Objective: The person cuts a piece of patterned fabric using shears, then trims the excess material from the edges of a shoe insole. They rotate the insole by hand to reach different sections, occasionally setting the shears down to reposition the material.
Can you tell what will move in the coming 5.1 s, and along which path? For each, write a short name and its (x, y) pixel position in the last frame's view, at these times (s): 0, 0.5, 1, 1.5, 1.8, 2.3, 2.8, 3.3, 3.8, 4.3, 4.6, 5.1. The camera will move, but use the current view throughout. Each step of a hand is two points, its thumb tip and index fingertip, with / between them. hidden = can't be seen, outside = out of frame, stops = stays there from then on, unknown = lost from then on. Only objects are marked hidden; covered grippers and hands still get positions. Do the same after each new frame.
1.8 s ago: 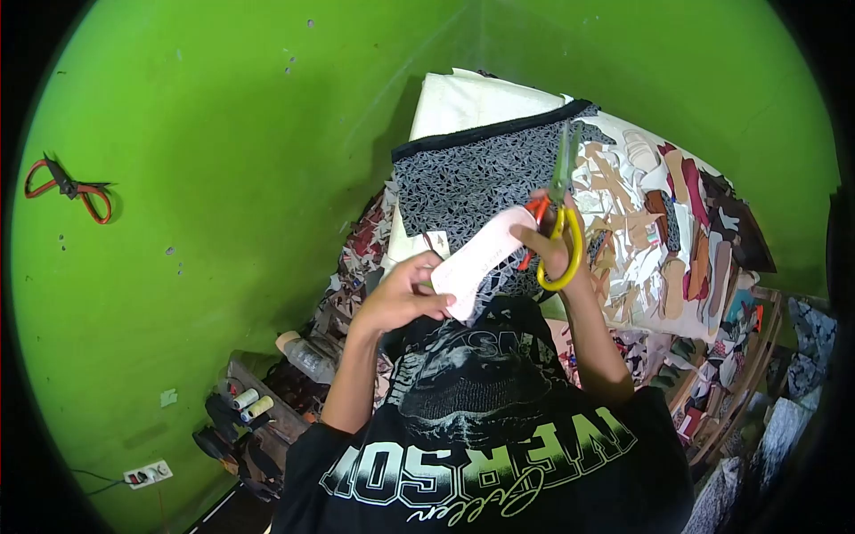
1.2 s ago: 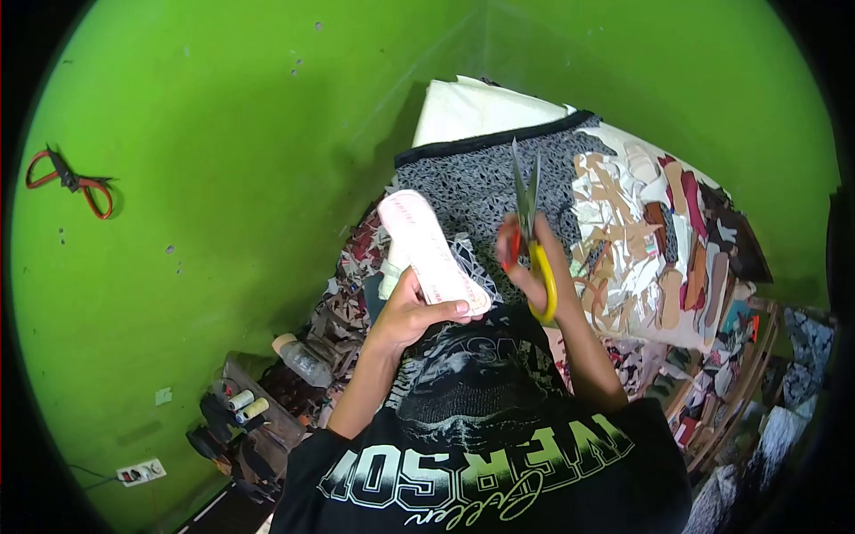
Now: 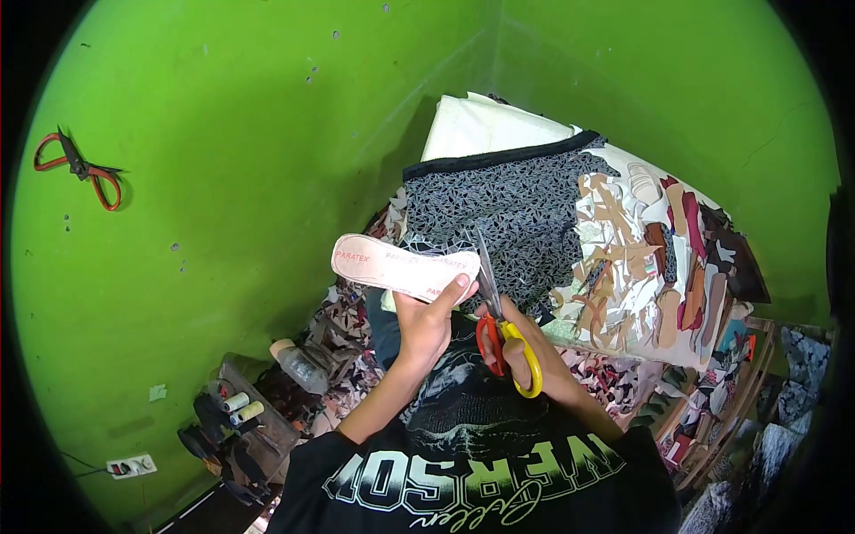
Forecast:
shears with yellow and orange handles: (500, 320) (498, 316) (510, 317) (527, 324) (527, 327) (516, 330) (503, 324) (497, 321) (501, 325) (516, 271) (511, 276) (506, 310)
white shoe insole with red print: (405, 268) (408, 278) (408, 270) (415, 248) (423, 247) (432, 250) (447, 257) (448, 263) (442, 253) (435, 262) (433, 273) (415, 279)
small black patterned fabric piece: (427, 247) (428, 252) (430, 249) (444, 240) (449, 238) (461, 249) (475, 256) (471, 256) (466, 247) (453, 247) (447, 256) (433, 259)
left hand: (463, 278)/(449, 257) (468, 280)/(458, 264) (465, 283)/(453, 263) (459, 287)/(422, 234) (459, 299)/(428, 227) (457, 309)/(430, 228) (469, 317)/(445, 230) (472, 318)/(447, 237) (471, 305)/(442, 229) (474, 307)/(437, 244) (435, 272)/(440, 270) (403, 253)/(379, 230)
right hand: (497, 336)/(488, 316) (512, 332)/(482, 313) (504, 337)/(500, 319) (528, 353)/(527, 328) (525, 360)/(522, 327) (513, 365)/(512, 328) (485, 361)/(500, 321) (481, 354)/(491, 314) (496, 359)/(484, 321) (476, 291)/(494, 266) (470, 300)/(486, 274) (474, 354)/(484, 306)

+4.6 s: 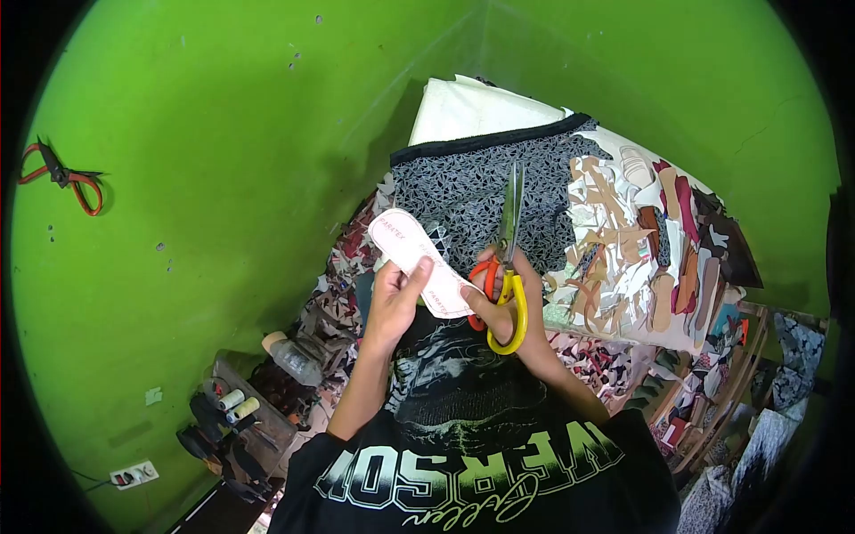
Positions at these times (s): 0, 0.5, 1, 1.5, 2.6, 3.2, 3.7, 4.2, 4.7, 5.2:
shears with yellow and orange handles: (506, 264) (502, 299) (484, 322) (478, 320) (491, 284) (525, 259) (511, 277) (488, 305) (500, 305) (509, 305)
white shoe insole with red print: (425, 263) (407, 270) (420, 266) (420, 268) (454, 276) (469, 298) (451, 309) (453, 305) (447, 311) (441, 315)
small black patterned fabric piece: (440, 244) (425, 248) (436, 242) (429, 233) (468, 323) hidden hidden hidden hidden hidden
left hand: (427, 261)/(432, 259) (393, 243)/(368, 220) (408, 239)/(383, 218) (410, 242)/(390, 225) (463, 259)/(452, 229) (467, 270)/(458, 245) (437, 248)/(439, 239) (437, 243)/(439, 236) (444, 246)/(445, 239) (453, 252)/(455, 251)
right hand: (465, 290)/(481, 263) (471, 346)/(479, 296) (469, 376)/(474, 319) (453, 372)/(471, 282) (457, 339)/(485, 279) (478, 278)/(498, 250) (467, 320)/(490, 270) (458, 362)/(483, 301) (478, 366)/(488, 305) (487, 372)/(498, 304)

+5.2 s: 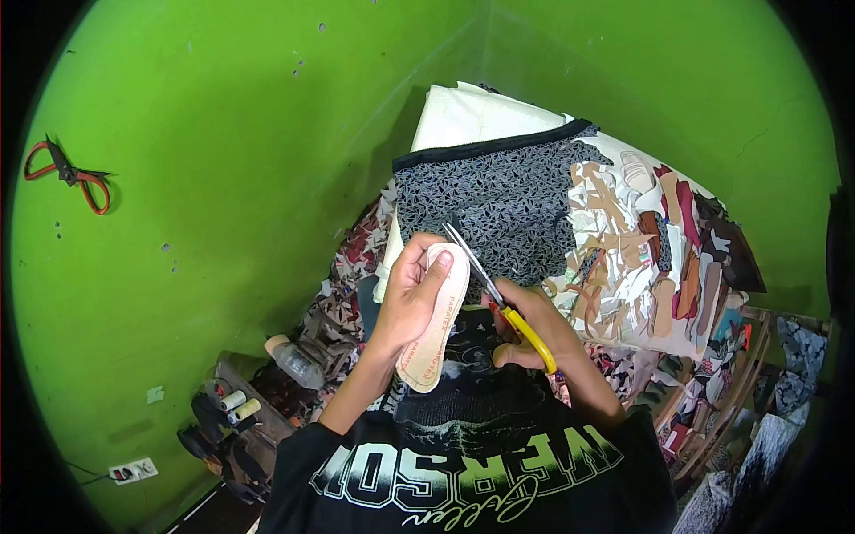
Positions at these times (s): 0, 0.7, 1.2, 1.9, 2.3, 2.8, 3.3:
shears with yellow and orange handles: (504, 307) (507, 272) (496, 258) (514, 267) stops
white shoe insole with red print: (437, 316) (418, 297) (429, 276) (464, 297) (472, 306) (468, 319) (520, 253)
small black patterned fabric piece: hidden hidden hidden hidden (443, 309) (445, 296) (492, 278)
left hand: (448, 255)/(451, 254) (429, 244)/(433, 242) (403, 245)/(400, 244) (452, 319)/(462, 293) (431, 297)/(454, 293) (435, 263)/(467, 270) (463, 249)/(500, 266)
right hand: (481, 373)/(494, 307) (483, 307)/(497, 275) (493, 277)/(499, 251) (474, 281)/(482, 265) (482, 276)/(481, 269) (476, 283)/(476, 264) (552, 245)/(553, 233)

